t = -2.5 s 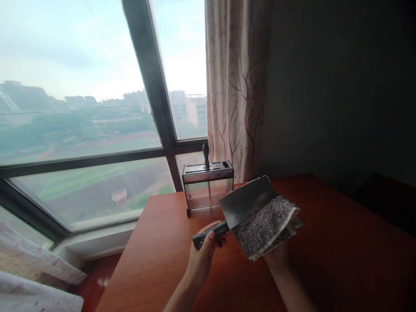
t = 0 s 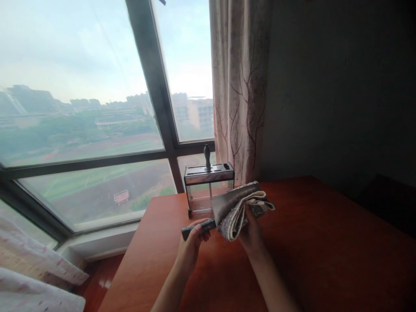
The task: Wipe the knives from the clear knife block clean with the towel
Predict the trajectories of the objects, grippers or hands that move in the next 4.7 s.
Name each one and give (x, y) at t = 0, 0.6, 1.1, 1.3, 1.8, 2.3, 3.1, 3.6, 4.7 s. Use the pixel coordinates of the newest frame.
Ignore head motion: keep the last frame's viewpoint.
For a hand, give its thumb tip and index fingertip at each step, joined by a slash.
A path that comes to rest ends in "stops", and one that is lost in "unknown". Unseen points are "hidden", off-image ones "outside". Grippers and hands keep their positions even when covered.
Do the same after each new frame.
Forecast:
black-handled cleaver: (223, 206) (225, 208) (224, 205) (226, 202) (230, 208) (227, 205) (233, 211) (230, 208) (207, 211)
folded gray speckled towel: (240, 212) (240, 213) (222, 221) (225, 219) (248, 211) (225, 219) (264, 208) (238, 213) (241, 209)
left hand: (200, 225)/(207, 221) (203, 223)/(210, 217) (201, 223)/(203, 210) (201, 221)/(201, 208) (204, 222)/(205, 212) (208, 225)/(209, 211) (208, 224)/(213, 223) (213, 227)/(216, 224) (186, 217)/(192, 218)
right hand: (245, 205)/(241, 201) (245, 207)/(238, 202) (218, 225)/(222, 210) (221, 220)/(228, 206) (249, 206)/(244, 200) (226, 217)/(225, 208) (268, 201)/(263, 195) (239, 209)/(232, 207) (239, 207)/(242, 200)

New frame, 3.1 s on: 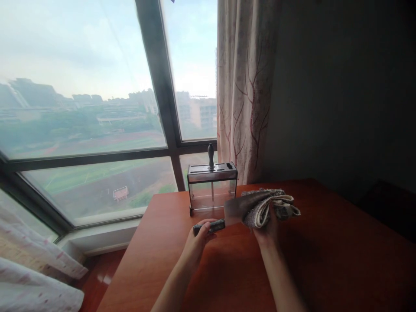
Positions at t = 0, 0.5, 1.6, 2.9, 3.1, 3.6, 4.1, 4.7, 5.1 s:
black-handled cleaver: (235, 210) (232, 207) (209, 209) (205, 230) (206, 236) (207, 251) (210, 252) (198, 240) (213, 253)
folded gray speckled towel: (266, 209) (240, 212) (243, 208) (239, 244) (240, 258) (227, 251) (225, 241) (220, 254) (228, 245)
left hand: (210, 222)/(215, 222) (215, 226)/(218, 222) (189, 215)/(194, 215) (180, 200)/(187, 208) (183, 193)/(190, 200) (194, 195)/(202, 204) (202, 199)/(208, 209) (182, 196)/(189, 201) (207, 202)/(212, 210)
right hand: (270, 202)/(265, 195) (241, 209)/(234, 206) (242, 207)/(244, 200) (236, 246)/(230, 233) (236, 260)/(225, 246) (224, 248)/(218, 236) (219, 234)/(217, 221) (213, 245)/(210, 236) (222, 229)/(215, 225)

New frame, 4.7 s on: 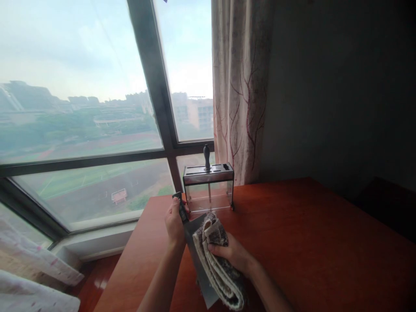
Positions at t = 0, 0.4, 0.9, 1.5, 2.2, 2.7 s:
black-handled cleaver: (194, 244) (209, 257) (195, 248) (202, 253) (188, 241) (190, 228)
folded gray speckled towel: (217, 258) (224, 248) (216, 254) (220, 252) (215, 259) (224, 243)
left hand: (177, 199)/(185, 204) (203, 204)/(209, 213) (184, 200)/(191, 206) (194, 202)/(201, 210) (171, 200)/(179, 203) (154, 205)/(163, 206)
right hand: (210, 249)/(207, 240) (218, 232)/(211, 228) (210, 241)/(204, 236) (214, 237)/(210, 237) (209, 258)/(202, 244) (223, 237)/(222, 233)

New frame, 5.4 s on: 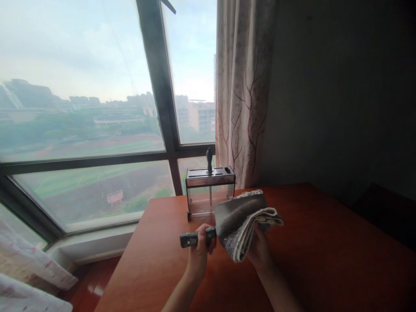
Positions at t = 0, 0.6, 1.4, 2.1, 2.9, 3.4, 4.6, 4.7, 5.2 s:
black-handled cleaver: (228, 218) (243, 216) (242, 216) (243, 215) (241, 214) hidden (229, 201) (226, 201) (212, 205)
folded gray speckled towel: (248, 227) (266, 219) (254, 221) (258, 221) (239, 225) (238, 226) (223, 214) (220, 216) (200, 217)
left hand: (205, 226)/(214, 238) (217, 229)/(222, 247) (221, 235)/(220, 216) (225, 233)/(222, 215) (225, 235)/(222, 216) unknown
right hand: (253, 221)/(247, 216) (274, 213)/(268, 207) (260, 214)/(251, 210) (264, 213)/(257, 208) (244, 219)/(237, 216) (244, 218)/(236, 216) (241, 219)/(239, 212) (238, 220)/(235, 214) (228, 229)/(224, 220)

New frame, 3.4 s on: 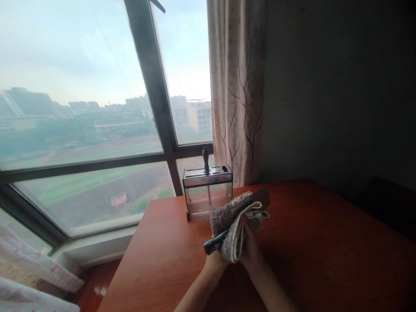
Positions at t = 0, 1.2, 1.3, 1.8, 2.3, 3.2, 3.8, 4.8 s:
black-handled cleaver: hidden (226, 200) (223, 200) (210, 204) (202, 211) (201, 226) (201, 225) (205, 217)
folded gray speckled towel: (236, 224) (221, 214) (217, 215) (197, 217) (190, 222) (170, 221) stops
right hand: (242, 216)/(234, 215) (239, 218)/(237, 210) (236, 218)/(233, 212) (226, 228)/(222, 219) (220, 233)/(216, 232) (216, 238)/(216, 248) (220, 234)/(218, 239) (229, 221)/(231, 235)

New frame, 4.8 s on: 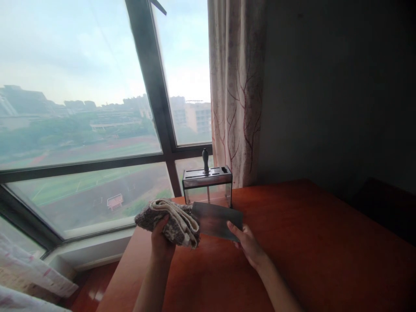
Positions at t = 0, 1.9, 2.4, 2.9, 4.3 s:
black-handled cleaver: (204, 218) (210, 217) (208, 219) (206, 216) (198, 231)
left hand: (169, 215)/(168, 210) (165, 218)/(168, 211) (163, 219)/(167, 212) (159, 220)/(168, 210) (171, 216)/(173, 213)
right hand: (229, 222)/(230, 236) (240, 216)/(243, 224) (238, 218)/(241, 225) (237, 218)/(235, 222) (212, 245)/(210, 250)

